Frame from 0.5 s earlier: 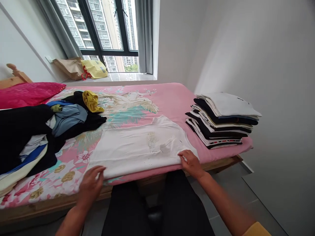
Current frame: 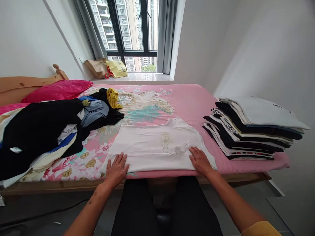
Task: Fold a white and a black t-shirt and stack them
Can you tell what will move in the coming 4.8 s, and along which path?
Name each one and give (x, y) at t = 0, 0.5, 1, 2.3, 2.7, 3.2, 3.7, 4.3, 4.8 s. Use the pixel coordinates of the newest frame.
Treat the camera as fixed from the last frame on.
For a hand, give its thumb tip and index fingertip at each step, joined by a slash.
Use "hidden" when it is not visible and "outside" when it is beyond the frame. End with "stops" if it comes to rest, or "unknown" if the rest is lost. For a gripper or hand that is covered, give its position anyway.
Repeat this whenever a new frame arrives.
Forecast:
white t-shirt with black calligraphy: (157, 146) (157, 146) (155, 146) (156, 149) (156, 149) (155, 150) (155, 150) (155, 156) (154, 154)
left hand: (127, 164)/(127, 156) (147, 166)/(146, 155) (180, 164)/(184, 157) (140, 156)/(140, 146) (138, 135)/(136, 130) (128, 128)/(130, 124) (123, 128)/(125, 128) (114, 147)/(119, 148) (112, 149)/(118, 147)
right hand: (191, 156)/(189, 150) (187, 154)/(186, 148) (185, 151)/(181, 148) (169, 154)/(168, 145) (168, 132)/(168, 127) (175, 121)/(179, 116) (181, 120)/(181, 120) (193, 149)/(188, 147) (197, 154)/(189, 151)

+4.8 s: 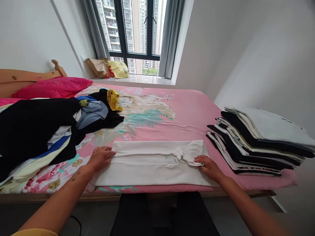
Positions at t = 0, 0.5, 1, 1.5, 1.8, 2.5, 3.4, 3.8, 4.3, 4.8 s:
white t-shirt with black calligraphy: (155, 164) (156, 161) (166, 158) (166, 157) (164, 156) (162, 159) stops
left hand: (109, 156)/(116, 153) (177, 166)/(175, 148) (193, 163)/(195, 149) (193, 146)/(193, 147) (197, 164)/(198, 154) (185, 149)/(184, 141) (186, 148)/(183, 141) (186, 151)/(183, 144) (155, 159)/(154, 150) (100, 165)/(101, 158)
right hand: (203, 167)/(194, 162) (199, 155)/(197, 153) (203, 156)/(201, 154) (192, 156)/(186, 148) (195, 151)/(190, 144) (205, 146)/(204, 140) (195, 142)/(196, 137) (196, 141)/(197, 137) (186, 151)/(187, 143) (145, 162)/(148, 151)

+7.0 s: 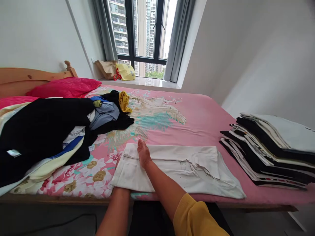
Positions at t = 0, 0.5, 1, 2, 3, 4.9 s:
white t-shirt with black calligraphy: hidden (174, 171) (177, 173) (192, 171) (189, 172) (212, 163)
right hand: (143, 141)/(139, 138) (141, 144)/(139, 141) (145, 154)/(139, 148) (151, 142)/(155, 147) (145, 153)/(147, 145) unknown

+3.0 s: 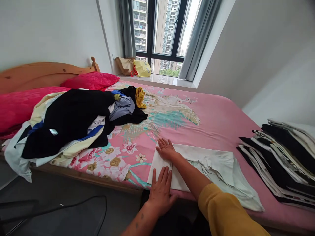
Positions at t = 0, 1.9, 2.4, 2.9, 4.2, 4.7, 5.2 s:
white t-shirt with black calligraphy: (202, 172) (227, 168) (226, 167) (226, 166) (227, 169) (223, 168) (221, 167)
left hand: (179, 195)/(173, 172) (244, 176)/(235, 161) unknown

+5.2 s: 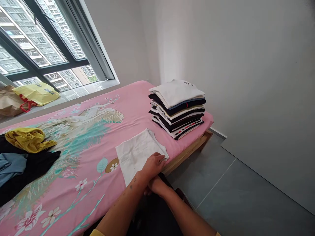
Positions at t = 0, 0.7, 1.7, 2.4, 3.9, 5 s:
white t-shirt with black calligraphy: (140, 154) (140, 154) (140, 160) (141, 159) (100, 149) (119, 185)
left hand: (163, 160)/(165, 160) (143, 171)/(136, 159) (127, 182)/(125, 184) (129, 183)/(126, 193) (80, 185)/(85, 179) (94, 225)/(97, 224)
right hand: (141, 183)/(139, 187) (148, 157)/(148, 147) (132, 155)/(132, 147) (147, 152)/(147, 142) (127, 145)/(122, 145) (146, 180)/(136, 180)

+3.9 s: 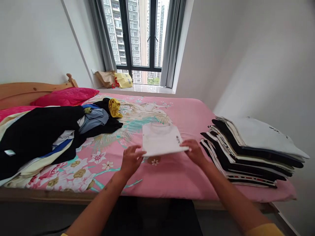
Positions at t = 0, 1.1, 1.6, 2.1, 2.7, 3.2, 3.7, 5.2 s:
white t-shirt with black calligraphy: (161, 139) (160, 177) (160, 177) (160, 177) (160, 169) (161, 167) (161, 167) (160, 174)
left hand: (142, 156)/(146, 153) (139, 193)/(137, 194) (137, 163)/(137, 158) (140, 150)/(142, 152) (143, 153)/(143, 155) (142, 152)/(141, 153) (143, 151)/(140, 154) (141, 151)/(138, 152)
right hand: (184, 149)/(181, 147) (189, 194)/(180, 185) (183, 162)/(181, 159) (176, 151)/(174, 151) (176, 151)/(177, 154) (174, 148)/(179, 154) (174, 148)/(178, 154) (172, 149)/(178, 154)

